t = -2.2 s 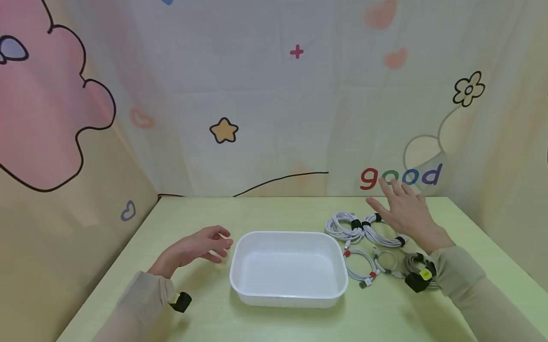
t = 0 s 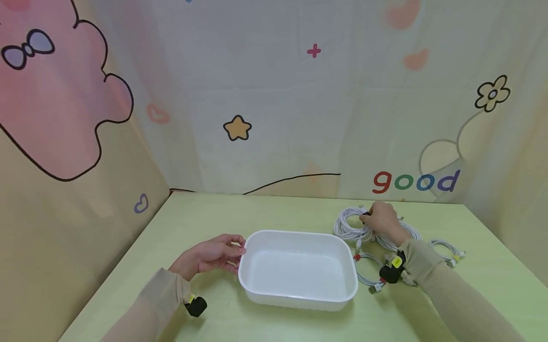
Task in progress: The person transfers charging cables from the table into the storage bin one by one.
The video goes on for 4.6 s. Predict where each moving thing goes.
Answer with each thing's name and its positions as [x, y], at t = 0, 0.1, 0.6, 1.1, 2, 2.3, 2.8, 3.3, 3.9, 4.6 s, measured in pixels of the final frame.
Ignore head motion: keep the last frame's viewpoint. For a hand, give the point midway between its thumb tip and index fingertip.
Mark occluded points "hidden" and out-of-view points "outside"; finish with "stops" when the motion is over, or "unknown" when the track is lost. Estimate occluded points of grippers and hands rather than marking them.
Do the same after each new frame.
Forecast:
white coiled cable with one black strap: [353, 224] [352, 221] [341, 212] [319, 215] [280, 241] [273, 251] [268, 262] [270, 270] stops
right hand: [362, 217] [362, 215] [350, 208] [329, 208] [289, 227] [283, 236] [278, 244] [279, 240] [331, 208] [410, 226]

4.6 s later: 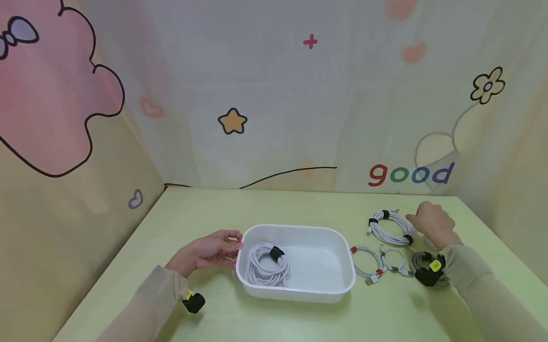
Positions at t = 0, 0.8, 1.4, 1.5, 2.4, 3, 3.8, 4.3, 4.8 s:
white coiled cable with three black straps: [392, 228] [390, 225] [389, 224] [388, 225] [371, 213] [349, 219] [322, 246] [315, 257] [316, 265]
right hand: [405, 218] [400, 222] [398, 215] [397, 215] [379, 203] [359, 207] [331, 227] [323, 236] [332, 227]

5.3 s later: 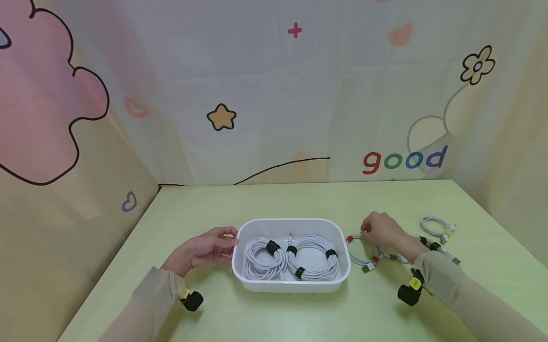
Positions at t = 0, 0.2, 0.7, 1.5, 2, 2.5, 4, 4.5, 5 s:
small white cable with red ties: [362, 251] [362, 250] [358, 241] [359, 220] [343, 223] [325, 230] [313, 256] stops
right hand: [358, 231] [357, 234] [357, 227] [361, 209] [346, 210] [328, 214] [338, 211] [380, 225] [388, 231]

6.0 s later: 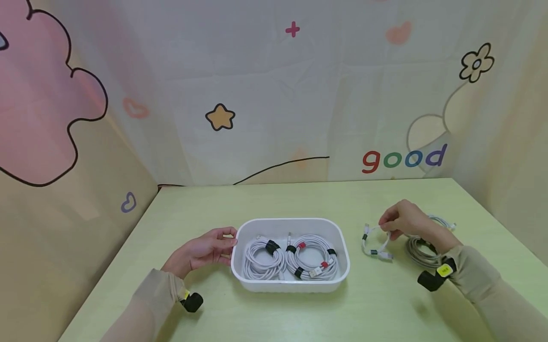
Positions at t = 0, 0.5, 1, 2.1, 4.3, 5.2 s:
small white cable with green ties: [375, 240] [369, 232] [355, 229] [315, 238] [311, 244] [311, 244]
gray coiled cable with black strap: [424, 252] [424, 252] [424, 252] [424, 252] hidden [395, 235]
right hand: [376, 224] [369, 216] [355, 213] [318, 219] unknown

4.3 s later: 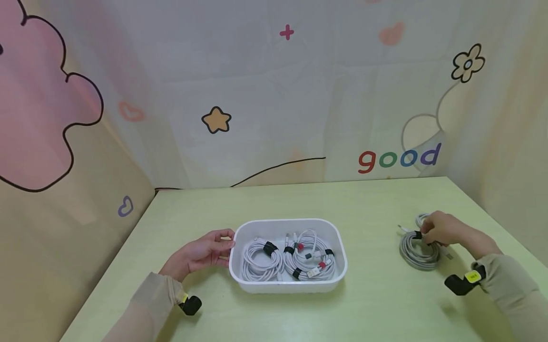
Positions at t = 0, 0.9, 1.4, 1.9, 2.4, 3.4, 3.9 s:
gray coiled cable with black strap: hidden [391, 234] [365, 227] [340, 226] [321, 234] [307, 252] [307, 252]

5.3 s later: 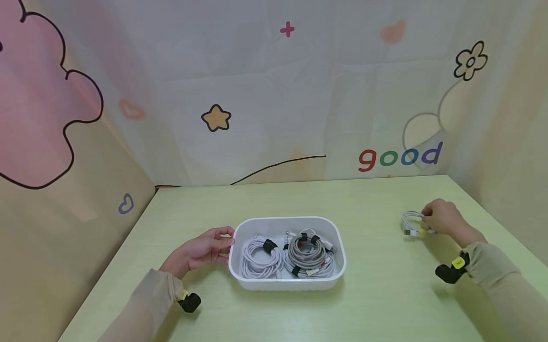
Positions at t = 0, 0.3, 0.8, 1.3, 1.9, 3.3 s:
small white cable with yellow ties: [415, 223] [412, 222] [404, 221] [394, 218] [380, 217] [334, 222]
right hand: [415, 214] [411, 212] [403, 211] [394, 208] [379, 207] [337, 210]

